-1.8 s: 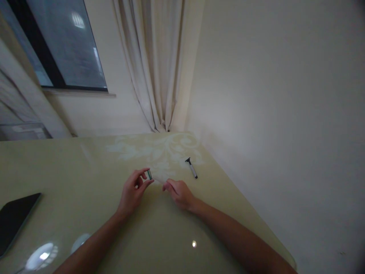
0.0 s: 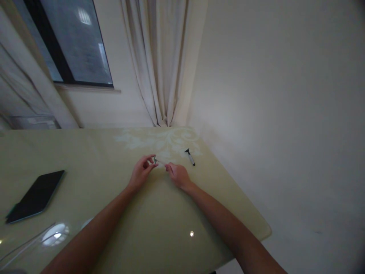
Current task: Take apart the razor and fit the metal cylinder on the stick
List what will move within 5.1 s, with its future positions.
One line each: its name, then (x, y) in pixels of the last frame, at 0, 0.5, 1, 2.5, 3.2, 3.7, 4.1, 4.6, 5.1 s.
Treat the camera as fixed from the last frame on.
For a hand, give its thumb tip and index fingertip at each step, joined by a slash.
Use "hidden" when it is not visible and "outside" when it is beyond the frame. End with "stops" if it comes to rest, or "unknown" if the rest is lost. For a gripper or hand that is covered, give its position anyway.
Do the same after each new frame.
green razor cartridge: (155, 160) (153, 162) (156, 164) (166, 166) stops
white toothbrush: (166, 166) (165, 167) (168, 165) (178, 170) (175, 169) (176, 169) (178, 166) (178, 165) (175, 168)
left hand: (157, 164)/(156, 157) (156, 165)/(155, 157) (158, 169)/(157, 161) (167, 169)/(166, 161) (165, 169)/(165, 161) (164, 170)/(164, 162) (168, 167)/(168, 159) stops
right hand: (166, 166)/(167, 171) (165, 167)/(166, 170) (167, 166)/(168, 170) (175, 169)/(178, 177) (174, 169)/(175, 176) (174, 168)/(176, 177) (177, 166)/(178, 173) (176, 166)/(177, 170) (173, 166)/(174, 172)

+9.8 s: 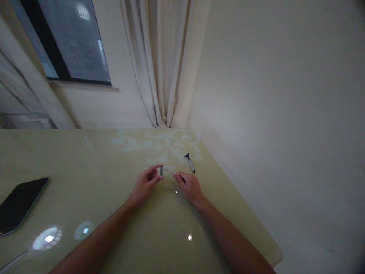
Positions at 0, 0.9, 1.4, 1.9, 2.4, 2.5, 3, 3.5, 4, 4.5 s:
green razor cartridge: (161, 171) (162, 172) (162, 172) (162, 172) (162, 171) (162, 171) (163, 173) (179, 162) stops
white toothbrush: (175, 174) (175, 176) (174, 179) (174, 175) (174, 177) (173, 179) (184, 168) (203, 158) (202, 162) (201, 161)
left hand: (163, 176)/(163, 166) (163, 177)/(163, 167) (163, 178)/(164, 167) (163, 177)/(163, 167) (163, 177)/(163, 167) (163, 177)/(163, 167) (164, 176)/(164, 168) (180, 164)/(179, 158) stops
right hand: (173, 175)/(175, 184) (172, 175)/(174, 184) (171, 176)/(172, 183) (172, 175)/(174, 183) (172, 176)/(171, 182) (171, 176)/(171, 183) (180, 168)/(179, 175) (200, 161)/(196, 157) (200, 166)/(199, 160) (202, 167)/(197, 162)

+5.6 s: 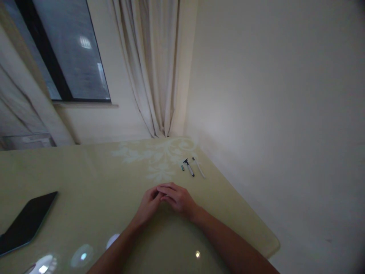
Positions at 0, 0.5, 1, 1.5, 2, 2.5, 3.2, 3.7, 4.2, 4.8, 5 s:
silver and black razor handle: (190, 169) (190, 169) (190, 169) (190, 169) (190, 169) (189, 167) (163, 176) (164, 182) (163, 185) stops
green razor cartridge: (185, 161) (185, 161) (185, 161) (185, 161) (185, 161) (186, 159) (155, 175) (156, 180) (156, 184) stops
left hand: (166, 190)/(169, 192) (170, 193)/(161, 204) (172, 194)/(158, 203) (172, 193)/(158, 202) (167, 188)/(153, 198) (165, 184)/(163, 189) (157, 178)/(157, 172) (157, 185)/(160, 174) (158, 190)/(163, 177) (159, 194)/(163, 180) (159, 194)/(164, 182)
right hand: (160, 202)/(155, 190) (163, 205)/(160, 193) (163, 203)/(162, 193) (162, 203)/(163, 192) (189, 169)/(189, 168) (191, 167)/(188, 165) (168, 180)/(162, 172) (162, 182)/(159, 189) (163, 184)/(161, 193) (163, 186)/(163, 197) (163, 186)/(164, 197)

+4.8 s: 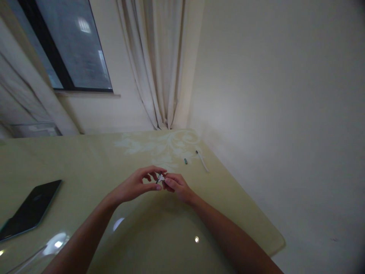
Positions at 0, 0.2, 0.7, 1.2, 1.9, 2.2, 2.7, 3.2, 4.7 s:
silver and black razor handle: (166, 180) (166, 180) (166, 180) (166, 180) (167, 179) (172, 172) (173, 171) (173, 171) (154, 166)
green razor cartridge: (159, 179) (159, 179) (159, 178) (159, 178) (157, 175) (134, 169) stops
left hand: (161, 186)/(166, 173) (161, 187)/(166, 174) (163, 185)/(166, 176) (163, 184)/(166, 176) (160, 180)/(164, 169) (140, 171)/(137, 164) (136, 172)/(133, 166) stops
right hand: (166, 178)/(166, 189) (166, 179)/(166, 189) (166, 178)/(167, 188) (166, 177)/(167, 188) (167, 175)/(167, 185) (165, 173)/(164, 174) (167, 171)/(165, 170) (167, 172)/(165, 169) (148, 170)/(151, 165)

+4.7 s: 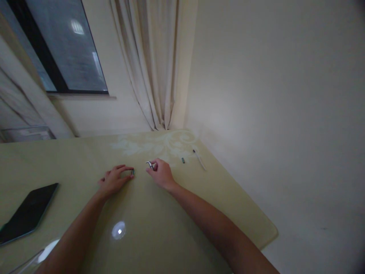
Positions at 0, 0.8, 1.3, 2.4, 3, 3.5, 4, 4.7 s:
green razor cartridge: (183, 160) (184, 161) (184, 162) (151, 169) (151, 169) (151, 169) (151, 169) (147, 169)
white toothbrush: (199, 159) (199, 159) (199, 159) (199, 159) (184, 159) (161, 165) stops
silver and black razor handle: (152, 166) (142, 173) (142, 173) (142, 173) (142, 173) (142, 171) (168, 173) (175, 167)
left hand: (132, 174)/(132, 169) (133, 171)/(133, 167) (133, 171)/(132, 167) (134, 171)/(133, 167) (133, 165)/(131, 169) (144, 174)/(140, 183) (168, 182)/(165, 185) (151, 170)/(146, 169)
right hand: (147, 170)/(149, 165) (169, 157)/(168, 155) (184, 164)/(181, 161) (160, 163)/(162, 161) (184, 161)/(183, 158) (161, 173)/(162, 166) (169, 167)/(164, 173) (177, 162)/(169, 168)

